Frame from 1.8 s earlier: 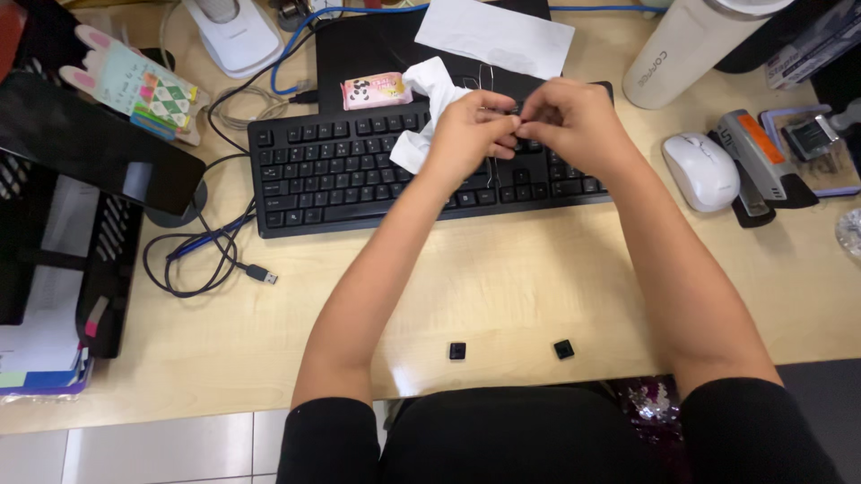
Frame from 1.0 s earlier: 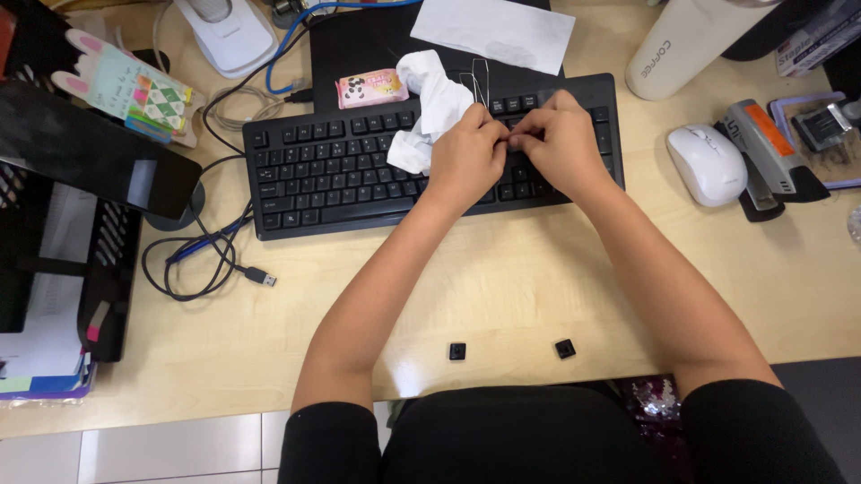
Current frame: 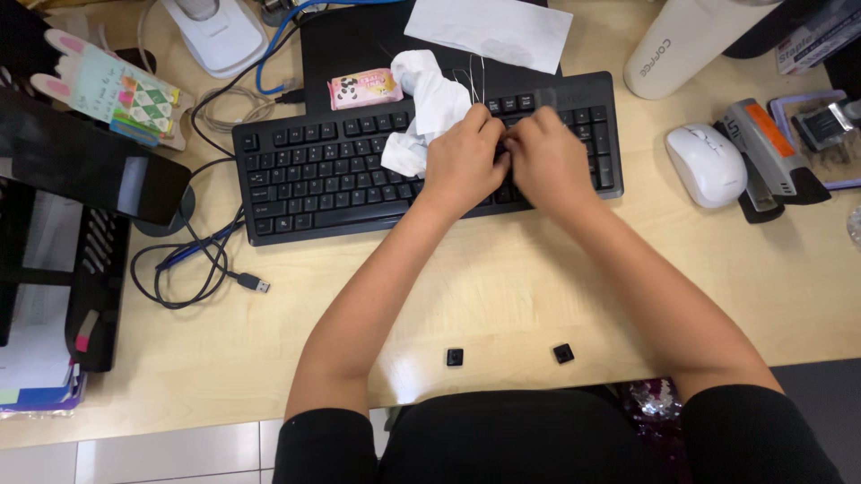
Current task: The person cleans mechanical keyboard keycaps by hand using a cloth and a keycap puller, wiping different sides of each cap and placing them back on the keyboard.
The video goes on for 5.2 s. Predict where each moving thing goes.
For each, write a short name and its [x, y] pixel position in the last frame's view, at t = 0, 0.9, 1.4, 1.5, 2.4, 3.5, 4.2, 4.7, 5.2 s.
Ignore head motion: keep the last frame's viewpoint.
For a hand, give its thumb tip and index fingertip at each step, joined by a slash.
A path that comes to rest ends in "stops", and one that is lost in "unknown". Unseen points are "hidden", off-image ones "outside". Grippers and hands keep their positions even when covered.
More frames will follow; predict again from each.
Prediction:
left hand: [506, 153]/[497, 139] [507, 151]/[501, 140] [505, 149]/[505, 141] [505, 147]/[504, 141] [510, 145]/[503, 149] [518, 120]/[515, 89] [505, 150]/[521, 80] stops
right hand: [512, 140]/[512, 138] [518, 142]/[520, 132] [522, 138]/[522, 129] [522, 137]/[522, 130] [518, 136]/[525, 129] [518, 145]/[540, 70] [515, 156]/[536, 88] [514, 156]/[549, 106] [513, 156]/[545, 113]

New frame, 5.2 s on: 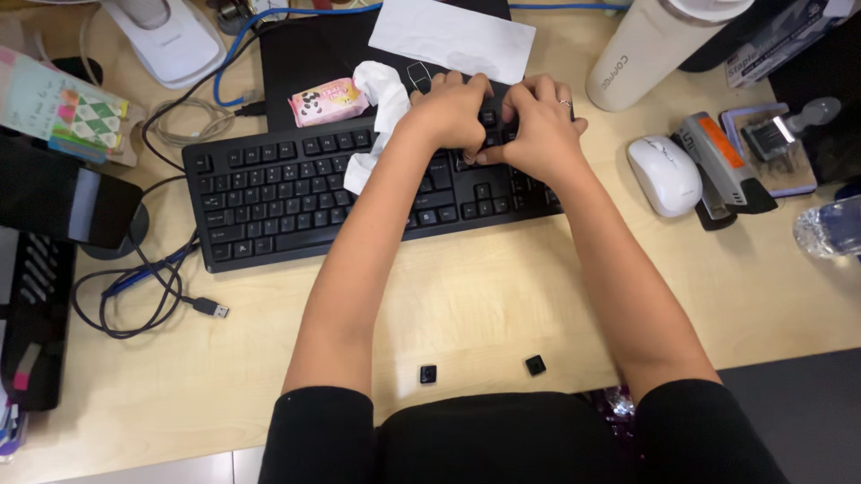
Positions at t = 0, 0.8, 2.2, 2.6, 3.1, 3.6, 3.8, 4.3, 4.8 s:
black keyboard: [381, 180] [387, 184] [389, 181] [388, 190] [395, 225] [406, 248] [405, 250] [407, 243] [407, 243]
wire keycap puller: [420, 78] [420, 78] [420, 78] [420, 78] [420, 78] [420, 78] [437, 166] [522, 163] [524, 183]
large crumpled white tissue: [382, 93] [382, 93] [337, 96] [359, 95] [363, 130] [380, 150] stops
left hand: [467, 159]/[485, 95] [437, 120]/[447, 109] [400, 132]/[358, 121] [411, 137]/[357, 119] [416, 169]/[362, 154] [427, 194]/[380, 176] [415, 182]/[387, 169] [509, 217]/[499, 190] [506, 216]/[486, 210]
right hand: [481, 167]/[511, 124] [465, 150]/[470, 135] [418, 110]/[442, 104] [420, 118]/[447, 116] [432, 143]/[447, 139] [441, 169]/[457, 168] [443, 168]/[458, 172] [511, 165]/[505, 175] [498, 198]/[503, 182]

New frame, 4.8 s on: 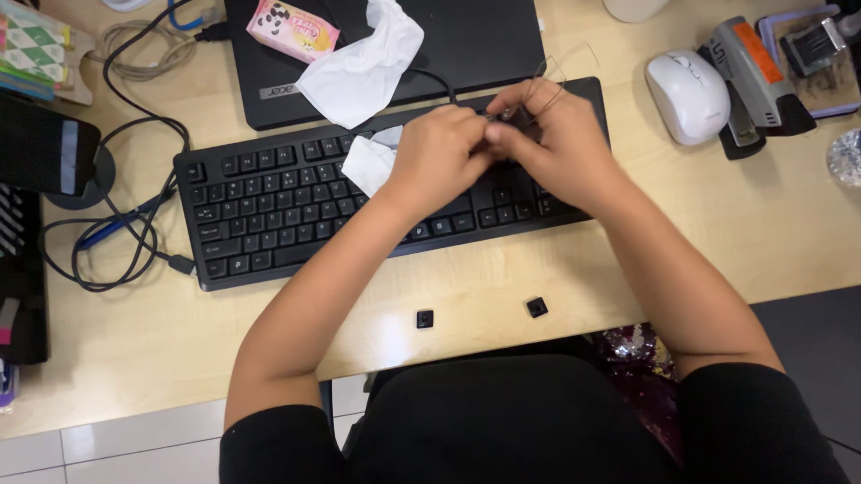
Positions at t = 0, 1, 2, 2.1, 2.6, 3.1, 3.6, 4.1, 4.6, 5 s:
wire keycap puller: [522, 110] [522, 163] [504, 166] [501, 160] [475, 117] [481, 103] [469, 117] [491, 131] [503, 109] [513, 93]
left hand: [501, 151]/[479, 145] [483, 144]/[487, 136] [506, 162]/[487, 151] [507, 165]/[487, 150] [505, 170]/[487, 154] [503, 167]/[487, 154] [495, 163]/[486, 156] [506, 164]/[488, 152] stops
right hand: [492, 129]/[498, 110] [513, 148]/[514, 128] [509, 148]/[508, 131] [510, 151]/[509, 133] [509, 141]/[508, 126] [515, 155]/[513, 135] [509, 163]/[507, 140] [508, 160]/[509, 142] [510, 148]/[515, 131] [507, 139]/[514, 122]

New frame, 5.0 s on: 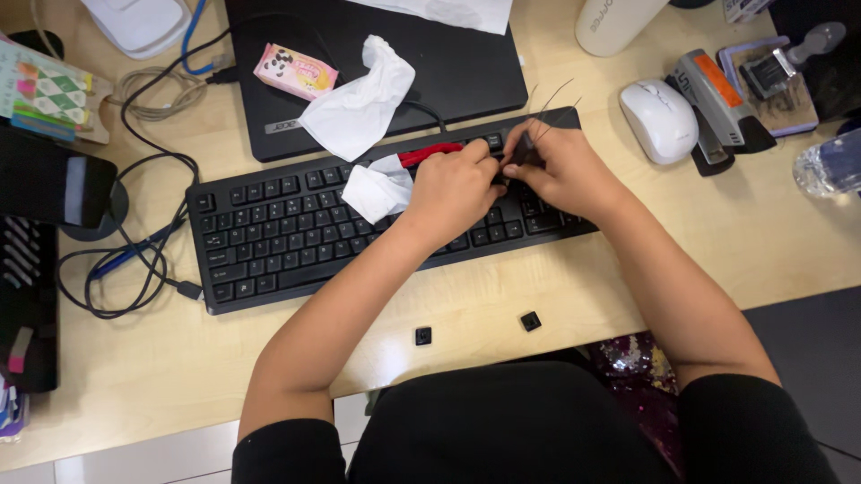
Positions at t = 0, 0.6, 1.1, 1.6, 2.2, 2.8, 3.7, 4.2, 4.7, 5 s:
wire keycap puller: [523, 145] [517, 160] [521, 146] [511, 165] [522, 147] [514, 165] [533, 144] [511, 152] stops
left hand: [501, 193]/[489, 178] [503, 187]/[488, 173] [501, 195]/[486, 175] [501, 189]/[491, 172] [501, 195]/[486, 175] [500, 188]/[489, 170] [485, 166]/[488, 155] [481, 176]/[488, 171] [501, 199]/[489, 170] [499, 195]/[487, 177]
right hand: [507, 167]/[513, 151] [507, 181]/[510, 163] [506, 167]/[511, 151] [506, 182]/[507, 167] [506, 168]/[512, 152] [513, 184]/[511, 167] [522, 163]/[518, 143] [508, 165]/[506, 154] [509, 170]/[507, 160] [509, 172]/[509, 161]

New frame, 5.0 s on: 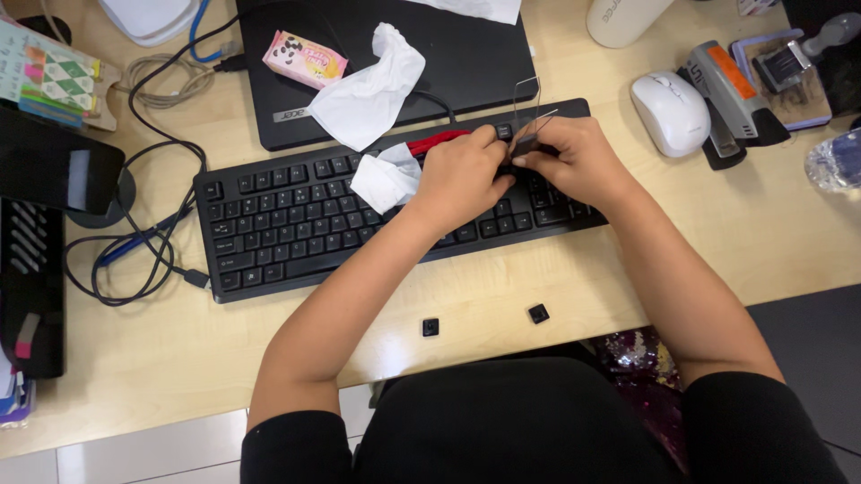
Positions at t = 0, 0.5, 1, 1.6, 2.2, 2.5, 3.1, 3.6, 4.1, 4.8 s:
wire keycap puller: [526, 140] [525, 134] [524, 137] [515, 108] [448, 101] [437, 89] stops
small red brush: [437, 141] [437, 141] [437, 141] [437, 141] [437, 141] [437, 141] [420, 168] [503, 102] [505, 103] [493, 129]
black keycap: hidden hidden hidden [484, 126] [433, 105] [429, 107] [418, 97] [464, 122] [478, 129] [469, 136]
left hand: [509, 182]/[498, 165] [511, 184]/[497, 166] [512, 184]/[495, 158] [483, 130]/[480, 124] [428, 84]/[438, 90] [405, 71]/[438, 89] [424, 104]/[420, 86] [466, 135]/[469, 107] [481, 143]/[474, 116] [477, 138]/[475, 115]
right hand: [520, 159]/[520, 148] [526, 157]/[525, 144] [522, 153]/[520, 140] [500, 99]/[498, 88] [464, 90]/[471, 73] [462, 93]/[470, 76] [440, 160]/[439, 154] [507, 99]/[501, 71] [495, 116]/[492, 98] [472, 129]/[484, 127]

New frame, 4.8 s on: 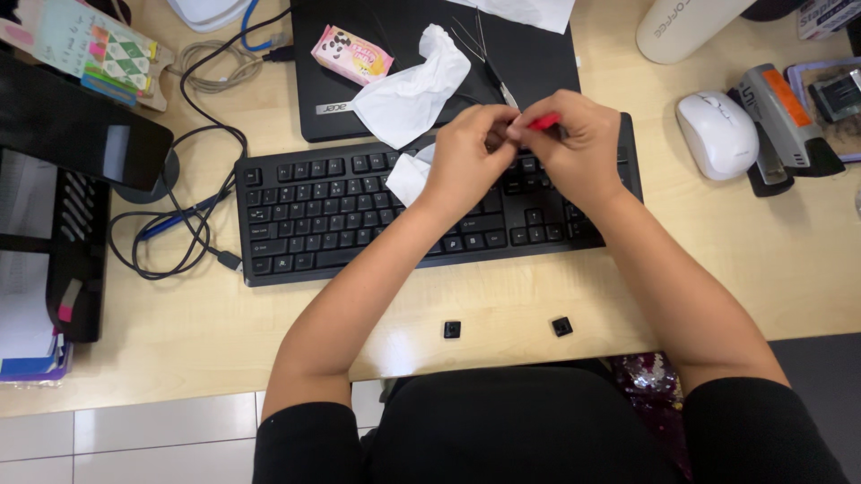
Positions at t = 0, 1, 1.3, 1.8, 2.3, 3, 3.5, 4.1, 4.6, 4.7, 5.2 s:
small red brush: [542, 122] [559, 113] [553, 128] [569, 149] [554, 160] [591, 86] [590, 76] [583, 103] [563, 147] [560, 141] [559, 158]
black keycap: [510, 133] [518, 127] [515, 122] [509, 133] [521, 144] [529, 118] [537, 78] [529, 117] [525, 137] stops
left hand: [518, 136]/[518, 113] [519, 138]/[516, 114] [515, 135]/[512, 112] [512, 145]/[500, 124] [523, 157]/[516, 134] [534, 133]/[526, 106] [544, 84]/[536, 73] [532, 132]/[529, 107] [523, 152]/[519, 129] stops
right hand: [515, 126]/[527, 124] [538, 118]/[545, 107] [541, 130]/[538, 122] [557, 162]/[567, 146] [562, 165]/[556, 162] [573, 93]/[586, 76] [573, 84]/[583, 76] [569, 116]/[571, 107] [564, 162]/[558, 157] [560, 149]/[556, 145] [561, 175]/[553, 167]

